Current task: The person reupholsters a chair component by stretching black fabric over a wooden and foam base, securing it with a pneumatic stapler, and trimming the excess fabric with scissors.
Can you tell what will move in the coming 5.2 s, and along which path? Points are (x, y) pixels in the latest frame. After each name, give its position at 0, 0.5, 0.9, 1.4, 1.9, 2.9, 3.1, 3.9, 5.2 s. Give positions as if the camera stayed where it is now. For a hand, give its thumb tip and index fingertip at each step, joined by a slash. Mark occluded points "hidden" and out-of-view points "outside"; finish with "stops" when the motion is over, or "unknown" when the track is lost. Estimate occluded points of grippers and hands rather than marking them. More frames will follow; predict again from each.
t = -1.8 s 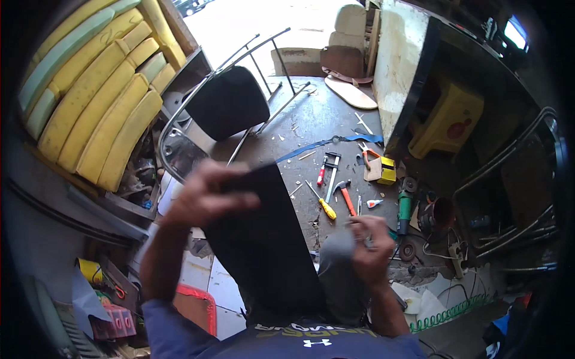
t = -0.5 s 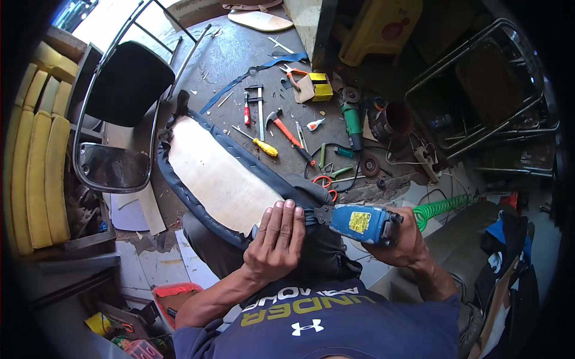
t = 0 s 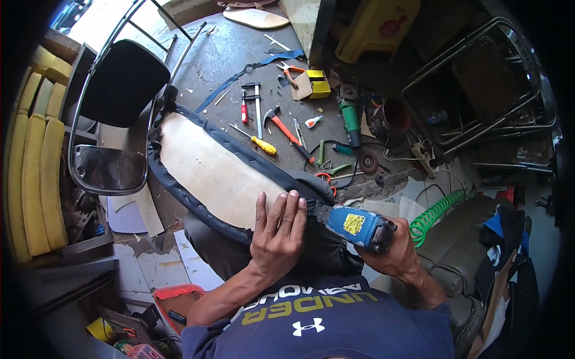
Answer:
wooden chair backrest with black cover: (220, 178) (227, 162) (232, 169) (220, 163) (219, 162) (245, 181) (236, 170) (242, 195) (226, 192)
blue pneumatic stapler: (357, 226) (385, 197) (367, 198) (332, 200) (344, 217) (378, 225) stops
orange-handled scissors: (328, 182) (328, 182) (328, 182) (328, 182) (328, 182) (328, 182) (326, 179) (383, 206) (362, 202)
left hand: (293, 224)/(299, 202) (299, 228)/(285, 218) (307, 221)/(288, 215) (301, 223)/(295, 219) (297, 221)/(294, 216) (286, 204)/(287, 196) (289, 213)/(290, 205) (320, 185)/(319, 178) (303, 174)/(303, 170)
right hand: (355, 245)/(358, 226) (379, 222)/(390, 205) (367, 212)/(362, 188) (352, 206)/(334, 181) (360, 223)/(347, 198) (337, 199)/(334, 186) (317, 193)/(312, 182) (366, 210)/(382, 196) (350, 202)/(366, 180)

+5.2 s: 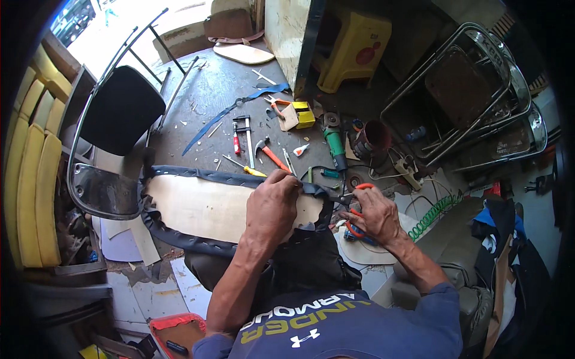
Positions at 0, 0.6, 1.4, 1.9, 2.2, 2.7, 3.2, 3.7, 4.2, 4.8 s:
wooden chair backrest with black cover: (229, 209) (235, 209) (257, 205) (253, 201) (259, 197) (262, 197) (265, 192) (260, 248) (248, 253) (248, 253)
blue pneumatic stapler: (359, 233) (359, 233) (359, 233) (359, 233) (359, 233) (359, 233) (359, 233) (359, 219) (492, 97) (413, 138)
orange-handled scissors: (354, 206) (349, 194) (362, 217) (354, 222) (352, 230) (349, 240) (371, 192) (378, 187) stops
left hand: (299, 189)/(298, 186) (290, 182)/(291, 178) (306, 250)/(308, 239) (309, 246)/(311, 235) (313, 239)/(311, 227) (316, 223)/(313, 215) (322, 232)/(314, 183) (327, 253)/(315, 221) (355, 178)/(341, 138) (343, 189)/(321, 194)
right hand: (343, 214)/(356, 192) (342, 207)/(347, 183) (366, 236)/(366, 207) (357, 243)/(357, 214) (356, 251)/(358, 223) (338, 261)/(355, 230) (367, 200)/(373, 191) (359, 237)/(358, 224) (384, 167)/(377, 174) (396, 154)/(387, 161)

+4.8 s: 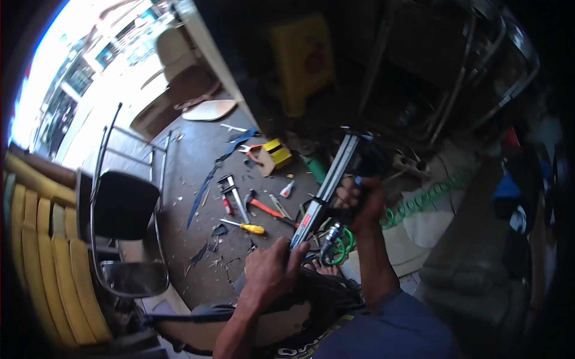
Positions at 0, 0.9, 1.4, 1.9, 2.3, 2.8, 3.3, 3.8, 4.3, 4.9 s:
blue pneumatic stapler: (337, 190) (289, 201) (285, 204) (285, 225) (290, 228) (299, 218) (314, 178) (305, 197) (293, 212) (301, 208)
right hand: (366, 178)/(357, 190) (343, 146)/(348, 144) (324, 161)/(322, 153) (310, 199)/(306, 196) (320, 202)/(311, 194) (340, 198)/(338, 190) (328, 202)/(330, 201) (332, 226)/(335, 220) (325, 231)/(331, 227) (327, 225)/(333, 224)

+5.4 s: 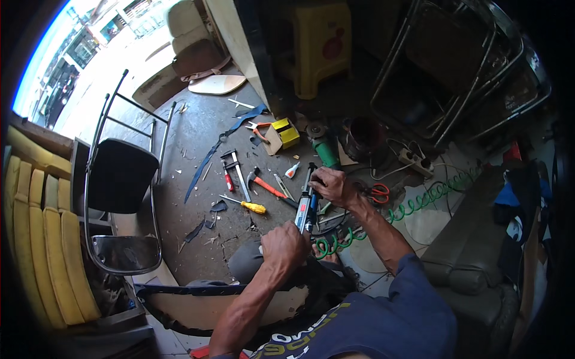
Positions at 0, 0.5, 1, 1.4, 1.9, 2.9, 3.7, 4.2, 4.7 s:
wooden chair backrest with black cover: (225, 307) (225, 307) (225, 307) (225, 307) (225, 307) (223, 292) stops
blue pneumatic stapler: (307, 202) (305, 210) (317, 194) (337, 178) (372, 152) (316, 286) (320, 287) (313, 294) (285, 304)
white cloth scrap: hidden hidden hidden (300, 192) (221, 200) (240, 216) stops
left hand: (305, 232)/(289, 235) (307, 232)/(291, 233) (303, 217)/(293, 216) (196, 187)/(208, 185) (225, 210)/(198, 188) (280, 283)/(276, 269) (292, 283)/(295, 262) (268, 239)/(257, 223) (268, 237)/(254, 213)
right hand: (312, 183)/(315, 178) (312, 187)/(313, 183) (353, 160)/(338, 174) (376, 151)/(358, 169) (403, 134)/(389, 149) (365, 272)/(338, 267) (372, 264)/(350, 258) (366, 268)/(345, 262) (351, 274)/(333, 268)

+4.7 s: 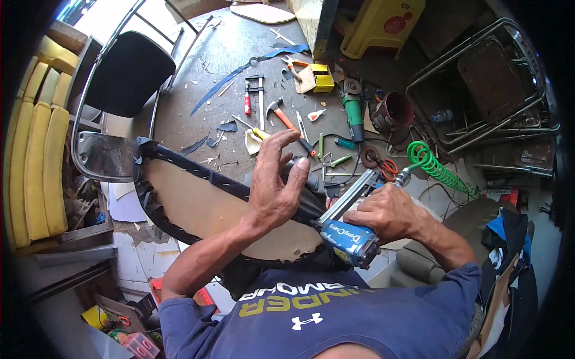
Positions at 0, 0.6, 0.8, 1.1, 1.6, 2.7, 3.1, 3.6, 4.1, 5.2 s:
wooden chair backrest with black cover: (226, 211) (237, 214) (174, 189) (244, 219) (248, 218) (251, 212) (250, 211) (249, 215) (250, 213) (252, 223)
blue pneumatic stapler: (349, 232) (382, 182) (382, 192) stops
green-handled snips: (329, 157) (329, 157) (329, 157) (329, 157) (333, 164) (300, 164) (309, 165) (297, 149) (294, 139) (288, 144)
left hand: (304, 162)/(296, 132) (146, 197)/(150, 185) (112, 128)/(119, 119) (251, 153)/(255, 147) (256, 150)/(267, 138) (240, 138)/(245, 130) (241, 139)/(246, 130) (244, 140)/(249, 131) (246, 141)/(253, 133) (266, 161)/(265, 152)
right hand: (364, 232)/(350, 219) (381, 195)/(388, 179) (348, 182)/(353, 169) (331, 176)/(326, 157) (329, 165)/(322, 150) (331, 181)/(325, 146) (332, 183)/(330, 147) (335, 164)/(324, 137) (329, 152)/(316, 128) (338, 140)/(318, 129)

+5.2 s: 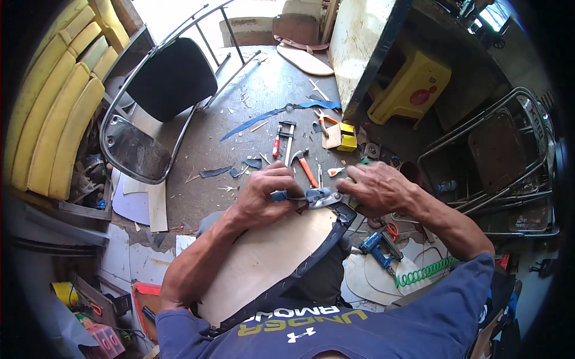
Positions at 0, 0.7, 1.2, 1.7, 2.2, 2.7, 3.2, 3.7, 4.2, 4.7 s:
wooden chair backrest with black cover: (270, 256) (269, 265) (274, 265) (274, 269) (275, 267) (284, 263) (282, 247) (250, 220) (239, 223) (238, 224)
green-handled snips: (332, 195) (326, 199) (336, 201) (331, 204) (314, 208) (298, 210) (363, 194) (345, 199) (363, 234) (334, 265)
black fabric offcut: (292, 195) (298, 204) (304, 203) (305, 208) (305, 194) (248, 134) (243, 109) stops
left hand: (298, 204)/(300, 196) (307, 214)/(311, 203) (313, 214)/(316, 203) (315, 218)/(319, 209) (312, 198)/(313, 185) (254, 134)/(238, 115) (303, 197)/(308, 179) (318, 250)/(323, 233) (312, 239)/(310, 233) (307, 237)/(305, 233)
right hand: (359, 198)/(344, 185) (352, 198)/(332, 187) (361, 203)/(342, 191) (348, 201)/(325, 190) (322, 198)/(313, 187) (317, 184)/(304, 177) (339, 214)/(348, 198) (325, 214)/(333, 197) (338, 251)/(344, 236) (327, 280)/(319, 280)

